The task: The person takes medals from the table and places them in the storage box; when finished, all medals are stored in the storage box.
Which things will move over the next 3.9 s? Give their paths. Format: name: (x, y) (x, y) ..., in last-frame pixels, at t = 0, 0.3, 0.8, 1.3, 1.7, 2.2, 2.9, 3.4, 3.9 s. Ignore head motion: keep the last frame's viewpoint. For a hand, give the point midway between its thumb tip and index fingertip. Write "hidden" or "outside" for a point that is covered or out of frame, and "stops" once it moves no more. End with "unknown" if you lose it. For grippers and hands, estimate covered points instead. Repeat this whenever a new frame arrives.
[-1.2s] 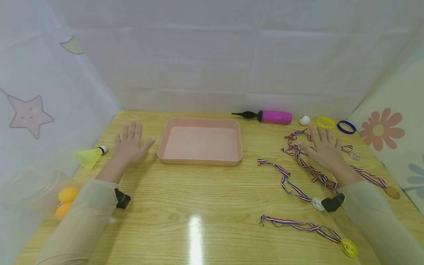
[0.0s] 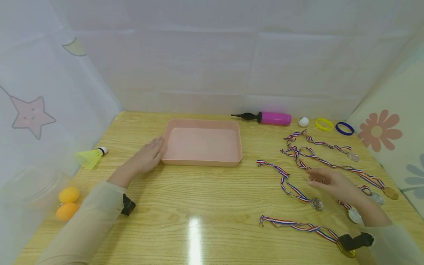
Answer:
pink rectangular tray: (201, 142) (201, 146) (201, 153) (201, 160) (202, 164) stops
silver medal with striped ribbon: (317, 204) (317, 204) (317, 204) (317, 204) (318, 207) (316, 204) (309, 183) (305, 156) (299, 127)
right hand: (302, 176) (306, 186) (310, 198) (309, 204) (311, 204) (307, 202) (300, 178) (297, 151) (298, 121)

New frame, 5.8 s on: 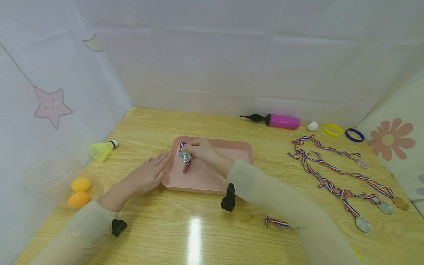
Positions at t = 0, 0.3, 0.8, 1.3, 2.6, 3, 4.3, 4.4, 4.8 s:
silver medal with striped ribbon: (185, 155) (184, 169) (177, 182) (174, 182) stops
silver medal with striped ribbon: (363, 225) (363, 225) (363, 225) (363, 225) hidden hidden (368, 222) (368, 219) (367, 205)
right hand: (177, 150) (176, 164) (172, 178) (171, 176) (250, 145) (295, 151) (353, 215) unknown

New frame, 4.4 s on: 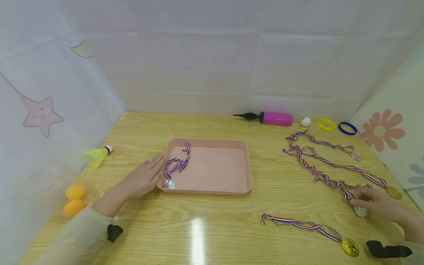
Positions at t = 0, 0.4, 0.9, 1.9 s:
silver medal with striped ribbon: (361, 211) (360, 197) (351, 173) (327, 129)

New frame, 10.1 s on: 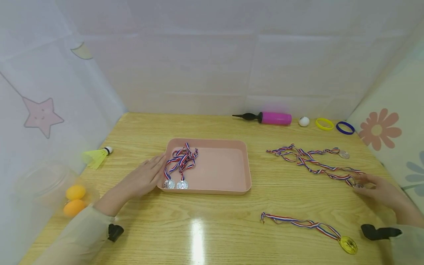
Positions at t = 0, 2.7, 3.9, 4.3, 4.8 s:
silver medal with striped ribbon: (360, 188) (332, 140) (237, 144) (211, 144) (202, 164)
right hand: (347, 182) (326, 132) (226, 137) (201, 139) (190, 158)

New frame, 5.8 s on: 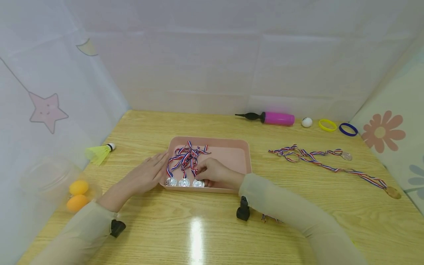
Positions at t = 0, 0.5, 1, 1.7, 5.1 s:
bronze medal with striped ribbon: (393, 192) (393, 192) (393, 192) (393, 192) (367, 157)
right hand: (190, 178) (192, 177) (205, 165) (285, 143) (364, 150)

